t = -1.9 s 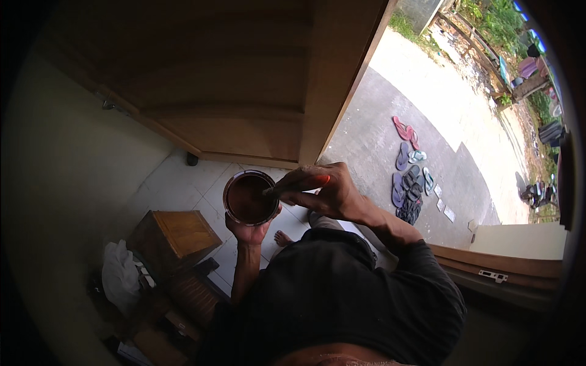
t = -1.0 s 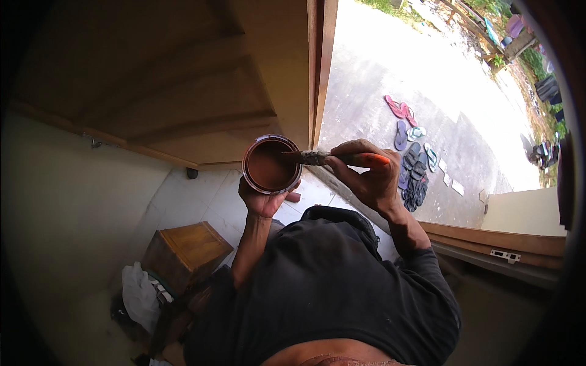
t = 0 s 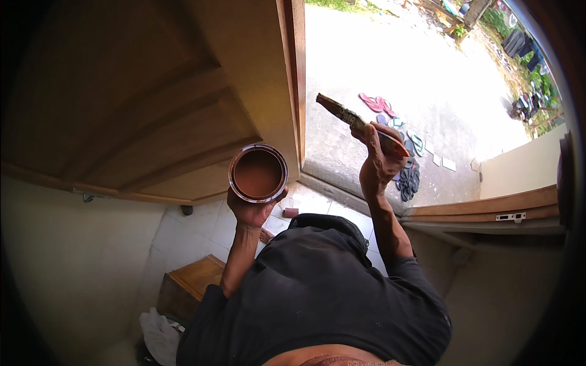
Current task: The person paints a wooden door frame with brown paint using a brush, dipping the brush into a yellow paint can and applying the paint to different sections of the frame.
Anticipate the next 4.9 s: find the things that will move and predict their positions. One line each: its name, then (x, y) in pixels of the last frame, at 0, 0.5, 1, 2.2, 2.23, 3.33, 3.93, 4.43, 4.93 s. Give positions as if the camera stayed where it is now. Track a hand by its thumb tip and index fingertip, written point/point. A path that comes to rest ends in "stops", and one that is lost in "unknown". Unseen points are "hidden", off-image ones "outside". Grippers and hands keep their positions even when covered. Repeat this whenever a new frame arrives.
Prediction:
yellow can of brown paint: (258, 174) (229, 198) (226, 203) (222, 206) (222, 206) (217, 212) (220, 210) (218, 211) (224, 214)
paintbrush with orange-tipped handle: (361, 125) (319, 121) (313, 103) (312, 79) (313, 75) (303, 132) (307, 103) (304, 133) (339, 137)
left hand: (230, 180)/(258, 158) (205, 207)/(227, 180) (203, 216)/(223, 185) (199, 218)/(218, 186) (198, 218)/(218, 186) (195, 217)/(224, 186) (195, 219)/(226, 182) (195, 217)/(225, 184) (205, 211)/(232, 185)
right hand: (365, 127)/(369, 122) (315, 120)/(320, 118) (307, 101)/(313, 100) (305, 79)/(311, 74) (305, 74)/(311, 68) (302, 136)/(304, 134) (303, 107)/(307, 101) (303, 137)/(306, 135) (353, 132)/(347, 136)

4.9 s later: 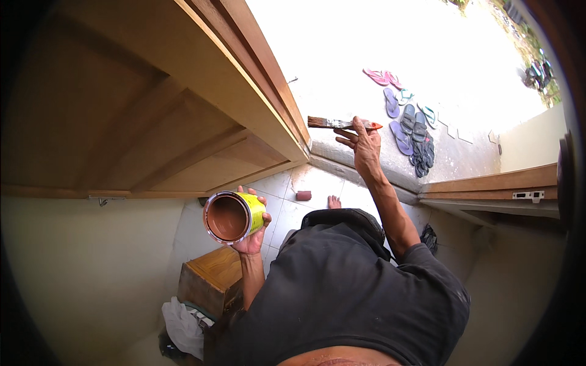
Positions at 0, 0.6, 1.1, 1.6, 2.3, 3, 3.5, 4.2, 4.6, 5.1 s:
yellow can of brown paint: (234, 217) (274, 214) (308, 213) (324, 194) (328, 175) (330, 183) (328, 181) (319, 186) stops
paintbrush with orange-tipped handle: (343, 124) (313, 214) (326, 211) (371, 178) (382, 197) (354, 162) (373, 192) (370, 170) (380, 184) (377, 190)
left hand: (215, 217)/(239, 187) (244, 208)/(271, 192) (274, 214)/(298, 193) (293, 198)/(316, 173) (298, 190)/(315, 162) (297, 196)/(317, 167) (296, 196)/(316, 169) (291, 201)/(313, 171) (288, 202)/(309, 174) (291, 197)/(311, 170)
right hand: (357, 118)/(351, 122) (311, 212)/(319, 204) (322, 214)/(330, 208) (367, 178)/(375, 171) (393, 201)/(382, 200) (353, 167)/(355, 161) (377, 198)/(373, 193) (364, 176)/(368, 168) (377, 190)/(380, 186) (374, 198)/(376, 189)

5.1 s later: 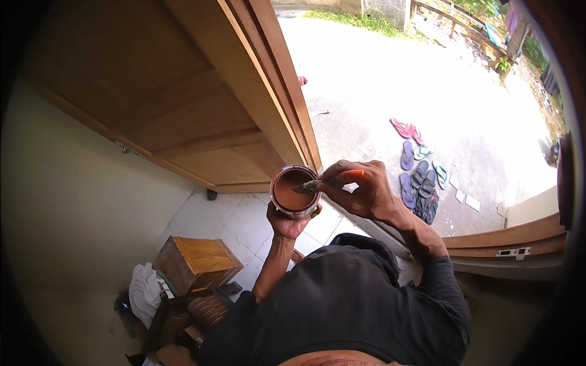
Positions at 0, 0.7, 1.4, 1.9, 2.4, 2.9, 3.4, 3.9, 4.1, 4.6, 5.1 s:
yellow can of brown paint: (295, 192) (294, 189) (291, 190) (289, 185) (289, 189) (283, 191) (267, 189) (236, 182) (214, 185) (203, 181) (194, 186)
paintbrush with orange-tipped handle: (325, 183) (324, 191) (322, 189) (318, 152) (317, 210) (312, 173) (278, 196) (346, 141) (336, 137) (325, 126) (322, 133)
left hand: (272, 194)/(296, 177) (268, 194)/(294, 175) (266, 197)/(296, 178) (264, 189)/(290, 171) (262, 195)/(283, 178) (257, 194)/(283, 180) (240, 192)/(266, 177) (221, 177)/(253, 162) (209, 178)/(233, 159) (202, 176)/(220, 156) (194, 181)/(211, 161)
right hand: (321, 189)/(324, 182) (325, 198)/(319, 194) (324, 195)/(320, 190) (320, 152)/(324, 148) (331, 222)/(314, 216) (309, 172)/(314, 167) (276, 201)/(274, 194) (352, 138)/(352, 139) (338, 133)/(338, 136) (324, 121)/(323, 123) (324, 131)/(323, 132)

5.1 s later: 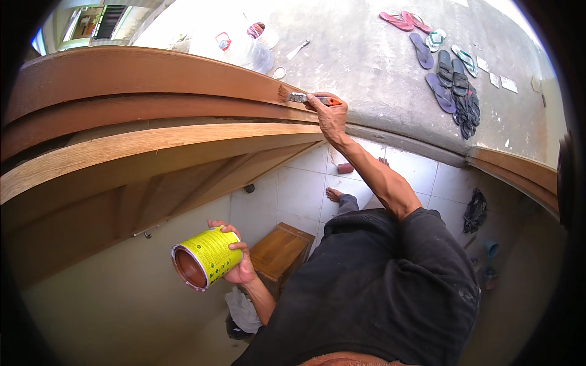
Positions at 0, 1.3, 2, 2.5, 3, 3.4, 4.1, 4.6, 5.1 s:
paintbrush with orange-tipped handle: (309, 98) (313, 103) (316, 109) (299, 84) (323, 97) (307, 83) (308, 82) (303, 88) (307, 82)
right hand: (309, 95)/(309, 94) (309, 99)/(311, 102) (316, 103)/(319, 106) (297, 79)/(298, 81) (319, 92)/(322, 95) (307, 78)/(308, 80) (306, 77)/(307, 79) (297, 83)/(299, 86) (308, 76)/(310, 80)

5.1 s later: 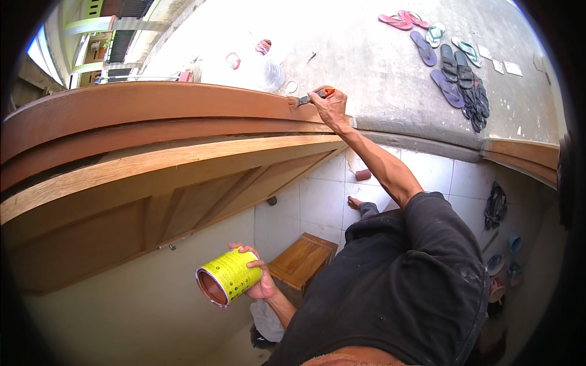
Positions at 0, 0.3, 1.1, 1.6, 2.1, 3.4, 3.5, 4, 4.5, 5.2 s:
yellow can of brown paint: (229, 276) (229, 275) (229, 280) (228, 276) (229, 278) (231, 276) (232, 276) (268, 257) (309, 206) (305, 136)
paintbrush with orange-tipped handle: (310, 98) (289, 88) (305, 108) (321, 110) (324, 113) (314, 93) (326, 99) (439, 106) (459, 54) outside
left hand: (227, 277)/(227, 247) (227, 276)/(228, 246) (229, 279)/(229, 250) (228, 275)/(228, 246) (227, 277)/(228, 248) (229, 273)/(228, 246) (230, 273)/(229, 246) (259, 250)/(276, 219) (290, 190)/(320, 159) (288, 184)/(281, 105)
right hand: (310, 92)/(312, 96) (282, 85)/(287, 89) (303, 101)/(303, 104) (315, 106)/(319, 110) (323, 108)/(327, 112) (312, 93)/(312, 90) (325, 95)/(326, 94) (447, 105)/(448, 100) (473, 57)/(469, 52) outside

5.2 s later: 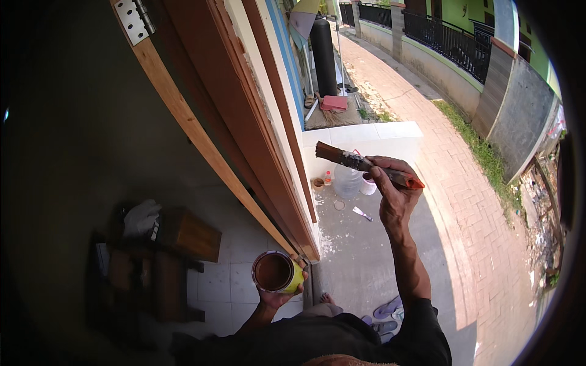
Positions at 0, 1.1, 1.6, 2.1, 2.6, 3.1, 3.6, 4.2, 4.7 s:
yellow can of brown paint: (278, 274) (265, 293) (278, 309) (286, 310) (272, 322) (250, 315) (247, 302) (258, 296) (283, 298)
paintbrush with orange-tipped handle: (368, 167) (335, 99) (336, 195) (311, 229) (306, 270) (291, 262) (279, 262) (259, 283) (286, 277)
left hand: (257, 271)/(294, 258) (254, 306)/(261, 274) (265, 324)/(271, 290) (271, 325)/(279, 292) (249, 329)/(265, 304) (231, 312)/(251, 290) (228, 306)/(246, 286) (241, 292)/(257, 282) (269, 290)/(285, 283)
right hand: (372, 169)/(375, 160) (340, 100)/(343, 89) (338, 193)/(336, 187) (316, 218)/(313, 219) (313, 266)/(310, 262) (295, 256)/(291, 255) (280, 261)/(281, 255) (255, 289)/(254, 281) (283, 281)/(282, 275)

